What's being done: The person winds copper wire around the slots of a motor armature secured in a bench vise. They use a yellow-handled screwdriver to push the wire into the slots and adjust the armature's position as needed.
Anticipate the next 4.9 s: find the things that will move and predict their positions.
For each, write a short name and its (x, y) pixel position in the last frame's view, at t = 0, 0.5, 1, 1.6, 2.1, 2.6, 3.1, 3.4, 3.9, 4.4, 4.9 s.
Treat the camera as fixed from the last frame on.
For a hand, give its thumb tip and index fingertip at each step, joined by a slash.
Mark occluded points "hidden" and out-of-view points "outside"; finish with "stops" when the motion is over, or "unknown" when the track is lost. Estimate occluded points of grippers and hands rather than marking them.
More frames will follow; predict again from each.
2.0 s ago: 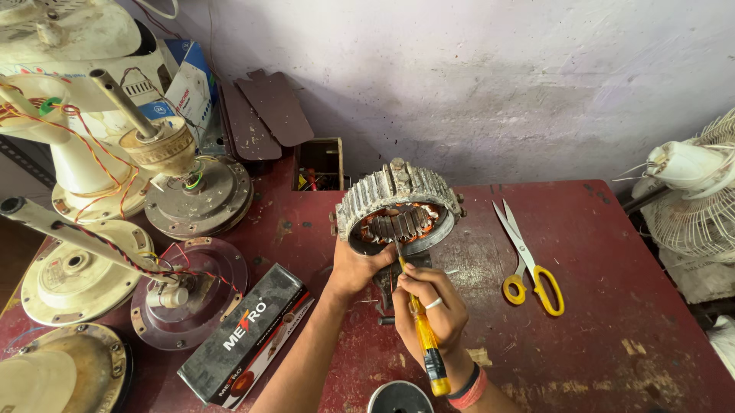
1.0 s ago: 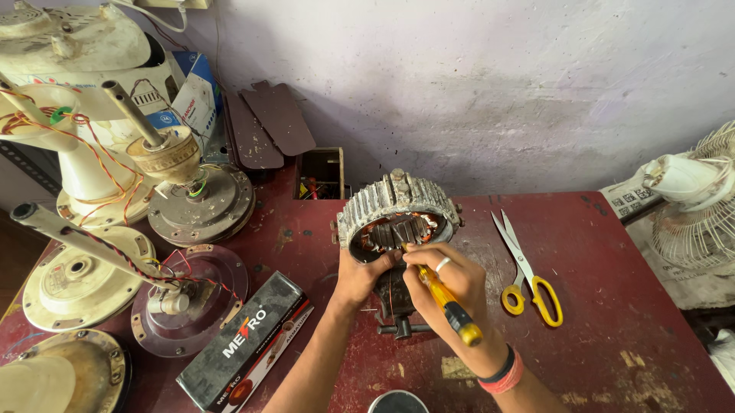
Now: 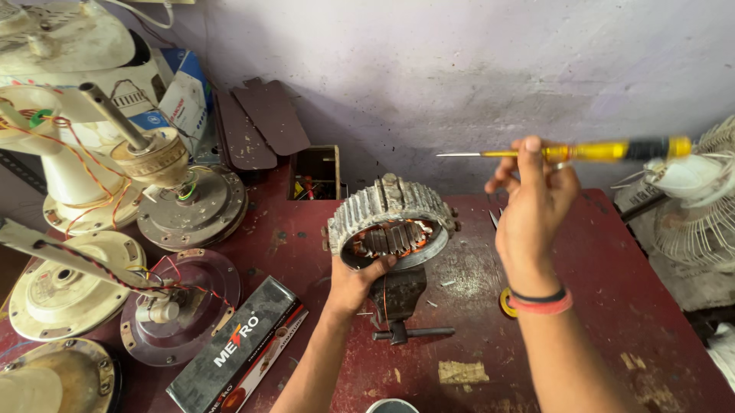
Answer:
yellow-handled screwdriver: (574, 151) (587, 200) (411, 124) (387, 135) (380, 141) (387, 139) (399, 132) (389, 137) (372, 133) stops
right hand: (535, 143)/(518, 150) (542, 183)/(527, 182) (401, 148)/(403, 159) (377, 173)/(388, 178) (375, 181)/(385, 185) (382, 181)/(386, 182) (387, 167)/(397, 173) (382, 165)/(386, 173) (374, 170)/(382, 177) stops

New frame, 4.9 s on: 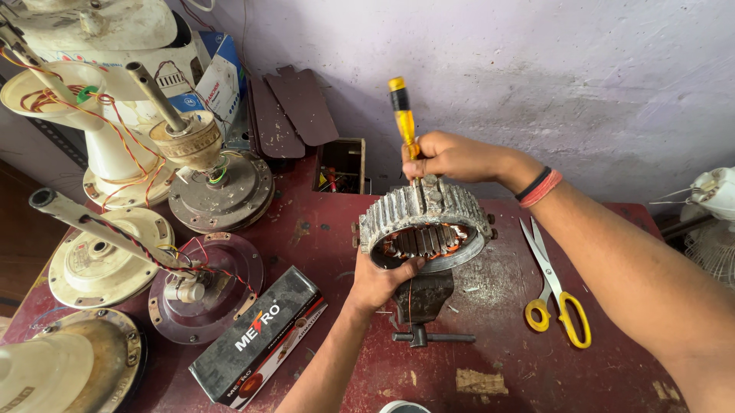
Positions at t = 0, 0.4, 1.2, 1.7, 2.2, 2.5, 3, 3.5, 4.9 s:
ribbed metal motor stator with copper windings: (424, 228) (424, 228) (425, 230) (419, 230) (423, 229) (424, 228) (422, 229) (421, 228) (408, 222)
yellow-handled screwdriver: (408, 134) (451, 146) (549, 217) (496, 320) (493, 320) stops
left hand: (424, 261)/(413, 234) (425, 263)/(414, 235) (423, 266)/(414, 232) (424, 267)/(414, 235) (425, 266)/(417, 236) (423, 264)/(416, 238) (424, 266)/(418, 246) (422, 267)/(416, 244) (409, 272)/(384, 217)
right hand: (404, 170)/(416, 176) (441, 163)/(439, 171) (536, 219)/(533, 233) (500, 336)/(510, 333) (447, 272)/(474, 196) (435, 261)/(440, 227) (437, 263)/(437, 229) (437, 266)/(436, 230) (420, 266)/(420, 235)

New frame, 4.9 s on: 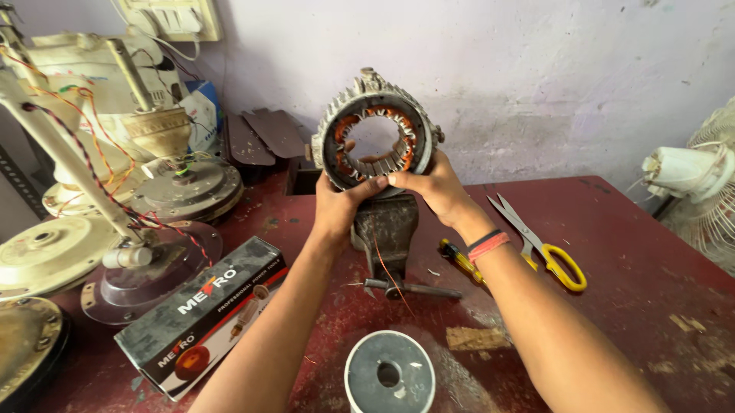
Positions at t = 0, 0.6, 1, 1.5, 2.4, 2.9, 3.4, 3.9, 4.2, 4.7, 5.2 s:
thin copper wire strand: (385, 266) (385, 266) (385, 266) (385, 266) (385, 266) (385, 244) (468, 221) (491, 211) (432, 221) (354, 228) (507, 146)
left hand: (383, 181)/(354, 144) (389, 174)/(366, 142) (389, 176)/(366, 153) (391, 177)/(369, 146) (387, 176)/(369, 151) (389, 177)/(370, 154) (387, 174)/(376, 157) (392, 179)/(381, 158) (393, 183)/(384, 165) (369, 166)/(380, 162) (395, 179)/(386, 159)
right hand: (394, 177)/(391, 155) (399, 172)/(398, 143) (399, 173)/(400, 142) (402, 173)/(398, 152) (410, 192)/(422, 192) (386, 257)/(399, 259) (452, 202)/(462, 208) (485, 177)/(488, 186) (443, 151)/(437, 158) (368, 279)/(345, 223) (523, 186)/(540, 178)

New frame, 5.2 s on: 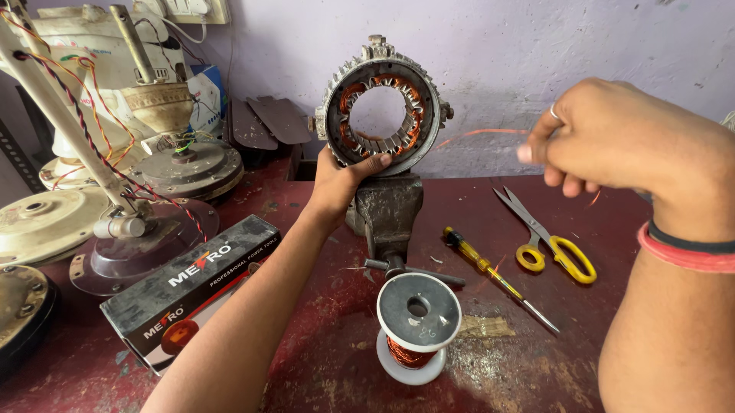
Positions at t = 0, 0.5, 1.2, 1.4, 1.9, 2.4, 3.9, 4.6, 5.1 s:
thin copper wire strand: (505, 133) (540, 204) (416, 154) (435, 155) (482, 143) (409, 169) (419, 128) (381, 155) (382, 157)
left hand: (388, 159)/(380, 142) (388, 159)/(380, 142) (386, 160)/(379, 144) (385, 160)/(377, 142) (385, 159)/(378, 142) (387, 161)/(379, 143) (385, 161)/(375, 141) (383, 162)/(359, 131) (384, 160)/(362, 131)
right hand: (522, 161)/(540, 157) (468, 126)/(491, 66) (424, 150)/(433, 152) (450, 148)/(456, 146) (527, 145)/(517, 140) (418, 170)/(409, 166) (429, 116)/(424, 121) (379, 146)/(381, 145) (385, 154)/(382, 151)

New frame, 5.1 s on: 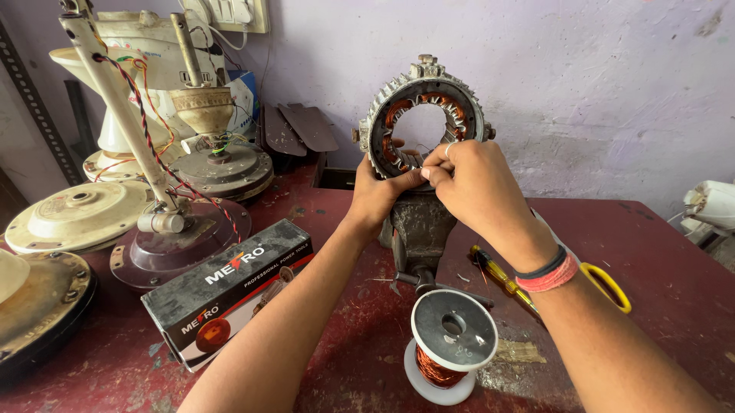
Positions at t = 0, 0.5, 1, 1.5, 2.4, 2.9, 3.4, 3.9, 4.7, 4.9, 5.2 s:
thin copper wire strand: (421, 170) (420, 169) (428, 171) (429, 172) (428, 190) (487, 150) (443, 191) (468, 194) (471, 196) stops
left hand: (424, 173)/(402, 143) (423, 172)/(400, 139) (423, 174)/(399, 142) (424, 175)/(405, 150) (419, 164)/(403, 148) (421, 167)/(405, 146) (424, 172)/(406, 147) (358, 129)/(384, 137) (382, 132)/(414, 152) stops
right hand: (428, 168)/(425, 164) (425, 169)/(423, 162) (434, 167)/(434, 167) (436, 175)/(437, 176) (431, 193)/(427, 189) (512, 100)/(513, 100) (446, 165)/(443, 132) (444, 164)/(442, 137) (446, 161)/(436, 134) (440, 167)/(438, 127) (438, 168)/(438, 129)

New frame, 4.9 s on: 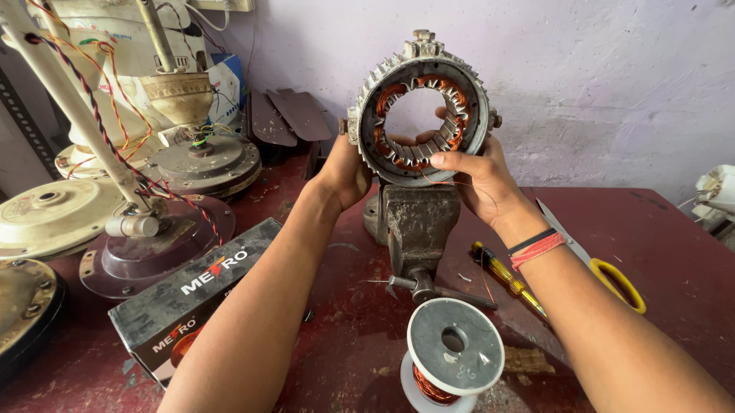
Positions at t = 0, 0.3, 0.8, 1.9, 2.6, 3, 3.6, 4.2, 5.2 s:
ribbed metal motor stator with copper windings: (419, 114) (419, 115) (419, 116) (416, 116) (420, 115) (418, 114) (419, 113) (427, 106) (406, 101)
thin copper wire strand: (473, 189) (477, 191) (468, 193) (465, 262) (469, 176) (450, 212) (477, 193) (452, 206) (452, 206)
left hand: (371, 117)/(408, 141) (371, 114)/(409, 138) (378, 120)/(416, 143) (406, 171)/(405, 123) (421, 167)/(398, 130) (419, 164)/(397, 133) (419, 166)/(400, 138) (427, 162)/(412, 136) (396, 149)/(363, 131)
right hand: (438, 160)/(436, 113) (437, 162)/(436, 116) (439, 164)/(435, 119) (436, 165)/(433, 148) (479, 174)/(485, 183) (446, 212)/(455, 219) (480, 156)/(500, 168) (447, 146)/(442, 128) (423, 156)/(423, 125)

